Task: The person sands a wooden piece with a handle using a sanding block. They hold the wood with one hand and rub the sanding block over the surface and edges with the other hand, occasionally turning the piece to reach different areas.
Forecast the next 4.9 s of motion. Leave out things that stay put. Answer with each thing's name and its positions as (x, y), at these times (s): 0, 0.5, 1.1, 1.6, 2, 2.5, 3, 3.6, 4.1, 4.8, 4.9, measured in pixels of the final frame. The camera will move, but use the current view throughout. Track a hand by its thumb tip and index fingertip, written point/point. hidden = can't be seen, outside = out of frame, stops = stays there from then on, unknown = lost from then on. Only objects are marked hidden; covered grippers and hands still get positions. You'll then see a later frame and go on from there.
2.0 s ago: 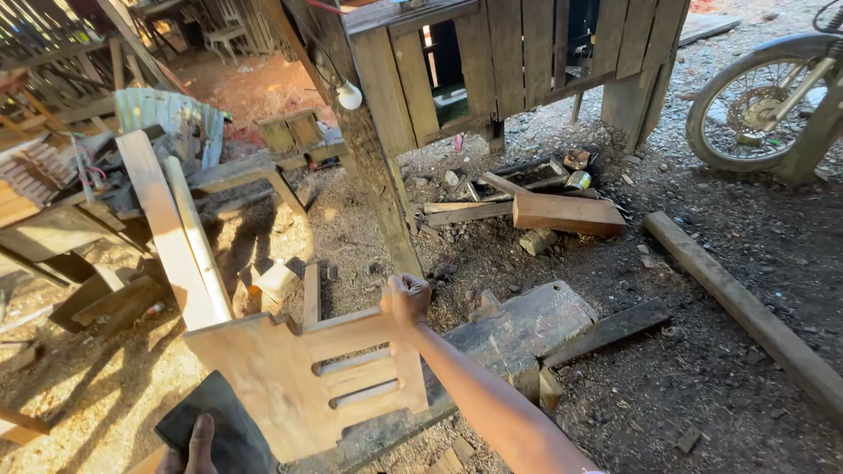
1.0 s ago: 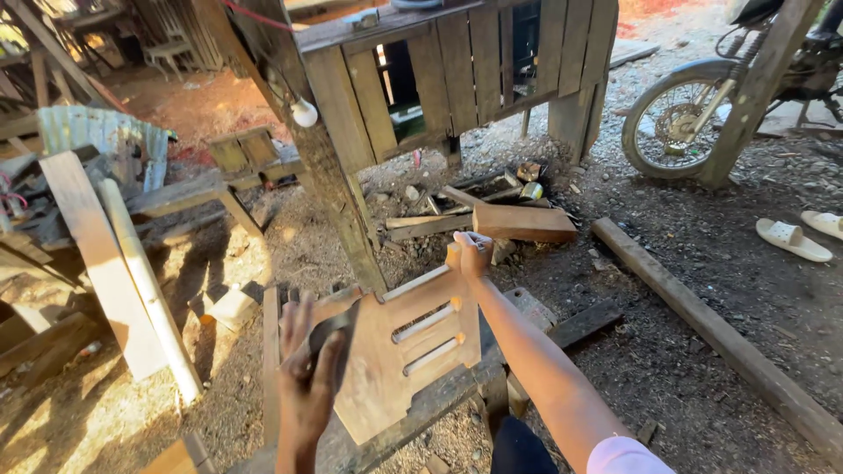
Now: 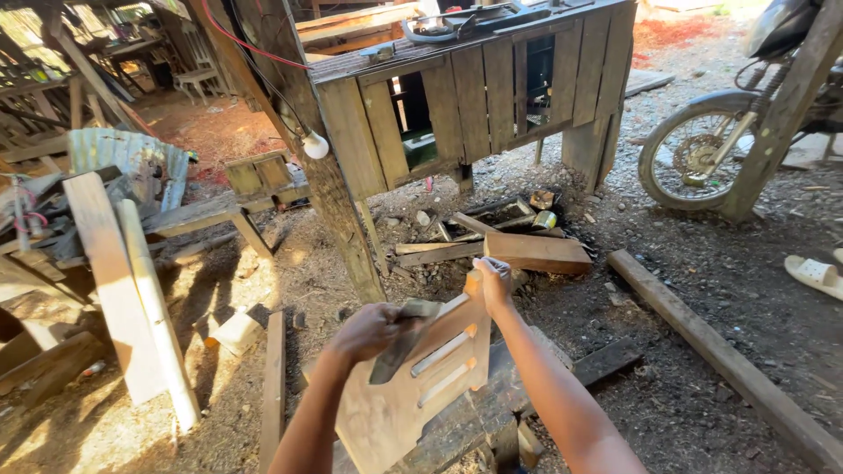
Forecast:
slotted wooden panel: (411, 379) (401, 378) (391, 393) (395, 387) (388, 370) (390, 370) (401, 379) (408, 382) (395, 384) (402, 385) (404, 384)
folded sandpaper sheet: (402, 340) (392, 338) (397, 329) (616, 356) (485, 343) (510, 301) (446, 294) (459, 302) (434, 325) (440, 343) (440, 342)
left hand: (415, 325)/(405, 329) (401, 326)/(401, 326) (407, 313)/(403, 318) (408, 324)/(399, 310) (387, 324)/(383, 323) (389, 320)/(385, 320) (387, 338)/(366, 326) (397, 343)/(378, 334) (391, 349)/(377, 340) (397, 345)/(387, 337) (396, 345)/(388, 339)
right hand: (478, 260)/(485, 272) (468, 292)/(475, 269) (394, 345)/(407, 327) (592, 355)/(616, 343) (485, 354)/(492, 328) (503, 322)/(514, 296) (462, 329)/(448, 293) (470, 329)/(456, 286) (435, 349)/(421, 314) (433, 364)/(425, 322) (437, 364)/(424, 322)

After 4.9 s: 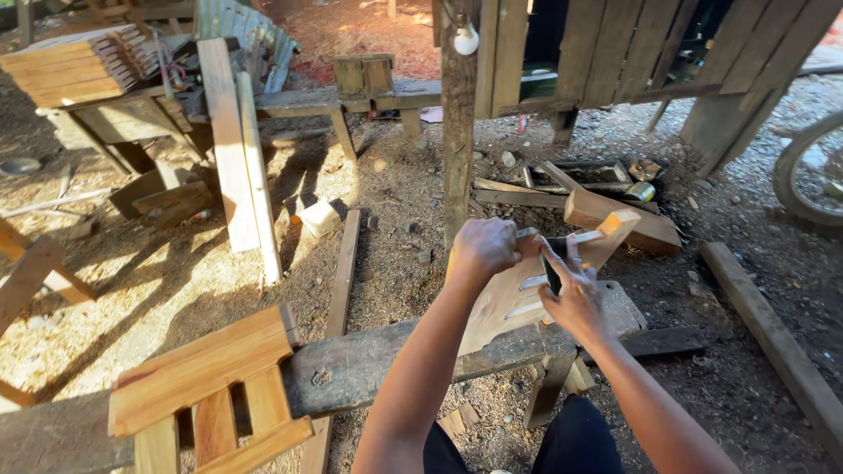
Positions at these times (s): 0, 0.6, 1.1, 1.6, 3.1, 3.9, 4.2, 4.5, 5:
folded sandpaper sheet: (553, 266) (548, 260) (539, 256) (564, 246) (540, 258) (560, 247) (558, 245) (530, 264) (559, 255)
left hand: (514, 255)/(505, 248) (510, 261)/(494, 246) (502, 260)/(482, 244) (498, 262)/(476, 247) (493, 266)/(471, 252) stops
right hand: (542, 285)/(544, 243) (539, 287)/(543, 242) (529, 288)/(526, 245) (547, 280)/(543, 233) (535, 282)/(528, 242) (558, 284)/(564, 232) (553, 274)/(570, 226) (534, 288)/(537, 244) (548, 274)/(565, 236)

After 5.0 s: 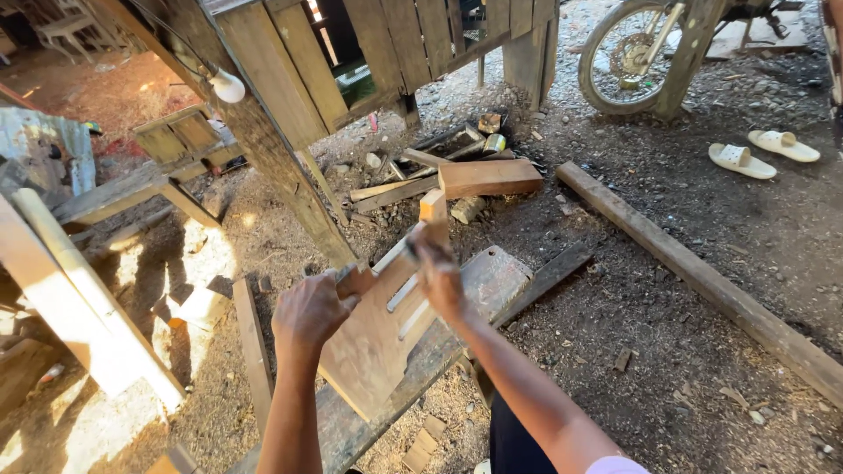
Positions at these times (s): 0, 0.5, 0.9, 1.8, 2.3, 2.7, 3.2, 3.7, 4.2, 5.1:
folded sandpaper sheet: (419, 250) (426, 237) (437, 245) (403, 273) (404, 277) (404, 273) (396, 289) (437, 248) (446, 232) (438, 255)
left hand: (358, 299)/(335, 294) (357, 299)/(335, 296) (358, 297)/(345, 291) (366, 295)/(350, 296) (361, 295)/(350, 296) (362, 295)/(340, 290) (360, 298)/(336, 292) (363, 300)/(340, 295) (370, 295)/(348, 290) (373, 297)/(353, 295)
right hand: (420, 270)/(413, 233) (426, 266)/(415, 231) (430, 268)/(425, 248) (418, 289)/(393, 259) (420, 288)/(404, 261) (437, 258)/(423, 231) (418, 274)/(405, 259) (440, 258)/(423, 233) (444, 250)/(433, 227) (451, 260)/(411, 244)

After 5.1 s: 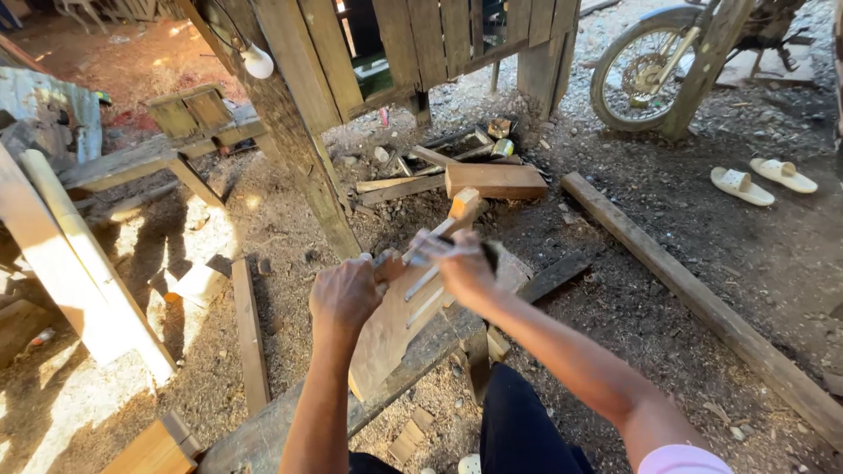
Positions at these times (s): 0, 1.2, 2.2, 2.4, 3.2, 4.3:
folded sandpaper sheet: (448, 250) (482, 222) (452, 262) (491, 230) (459, 280) (457, 277)
left hand: (385, 284)/(366, 281) (392, 290)/(368, 283) (387, 288)/(365, 277) (385, 285)/(362, 276) (370, 283)/(344, 276) (373, 286)/(351, 277)
right hand: (461, 257)/(422, 238) (455, 252)/(417, 246) (436, 275)/(406, 255) (461, 245)/(433, 226) (449, 285)/(433, 263) (438, 296)/(434, 266)

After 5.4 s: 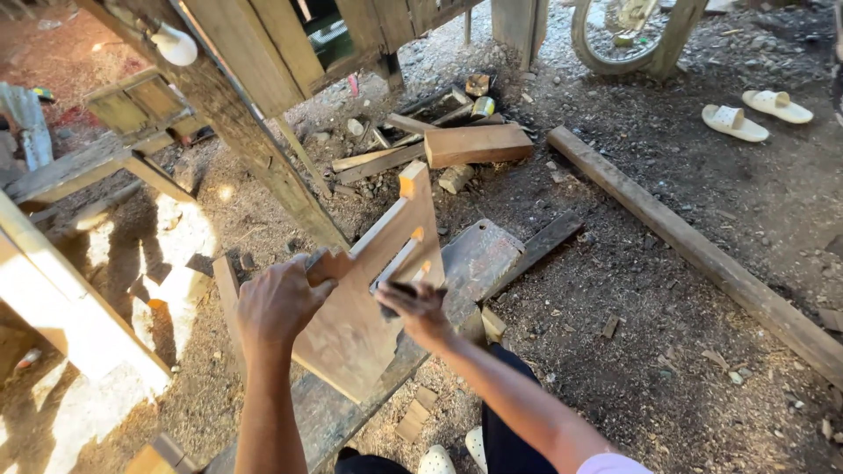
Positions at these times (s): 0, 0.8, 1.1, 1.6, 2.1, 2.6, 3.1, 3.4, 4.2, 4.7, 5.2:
slotted wooden panel: (366, 300) (367, 308) (362, 292) (362, 298) (370, 280) (365, 276) (344, 263) (349, 258) (344, 302) (365, 249) (391, 280)
folded sandpaper sheet: (398, 298) (414, 292) (442, 257) (442, 252) (450, 245) (424, 234) (416, 246) (420, 271) (427, 355) (461, 254) (463, 251)
left hand: (336, 283)/(310, 275) (342, 288)/(316, 281) (342, 286)/(315, 284) (332, 281)/(305, 272) (369, 360)/(357, 350) (366, 360)/(359, 352) (305, 374)/(289, 360) (278, 368)/(251, 364) (338, 282)/(334, 256) (417, 216)/(409, 208) (426, 198)/(417, 194)
right hand: (399, 280)/(391, 273) (408, 292)/(384, 284) (420, 268)/(397, 267) (425, 261)/(409, 236) (431, 263)/(414, 234) (424, 258)/(410, 224) (419, 253)/(413, 234) (415, 273)/(418, 257) (408, 348)/(402, 336) (450, 231)/(442, 234) (457, 231)/(448, 236)

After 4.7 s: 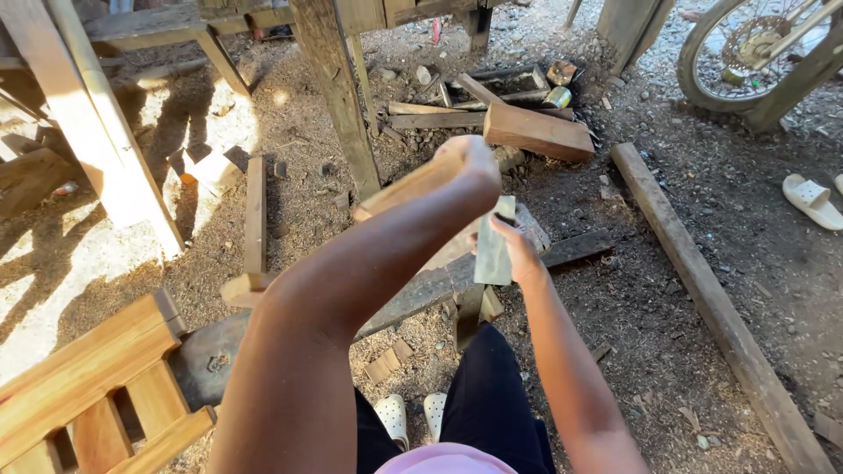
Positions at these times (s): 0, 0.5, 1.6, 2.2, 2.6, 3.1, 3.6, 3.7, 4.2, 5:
slotted wooden panel: (402, 204) (418, 243) (435, 235) (419, 226) (401, 225) (433, 216) (423, 213) (422, 219) (424, 216) (402, 229)
folded sandpaper sheet: (494, 241) (495, 239) (514, 234) (526, 209) (419, 189) (383, 236) (403, 238) (364, 257) (379, 254) (441, 230)
left hand: (465, 189)/(459, 178) (481, 174)/(473, 166) (347, 250)/(347, 237) (328, 214)/(344, 218) (324, 208)/(340, 213) (328, 214)/(345, 215) (316, 231)/(332, 230) (316, 231)/(328, 229) (317, 234)/(327, 236) (319, 239)/(330, 240)
right hand: (492, 215)/(482, 215) (497, 217)/(486, 219) (519, 211)/(507, 207) (507, 203)/(516, 190) (418, 203)/(402, 173) (379, 252)/(362, 216) (397, 238)/(379, 202) (373, 263)/(351, 230) (386, 257)/(369, 224) (427, 215)/(422, 209)

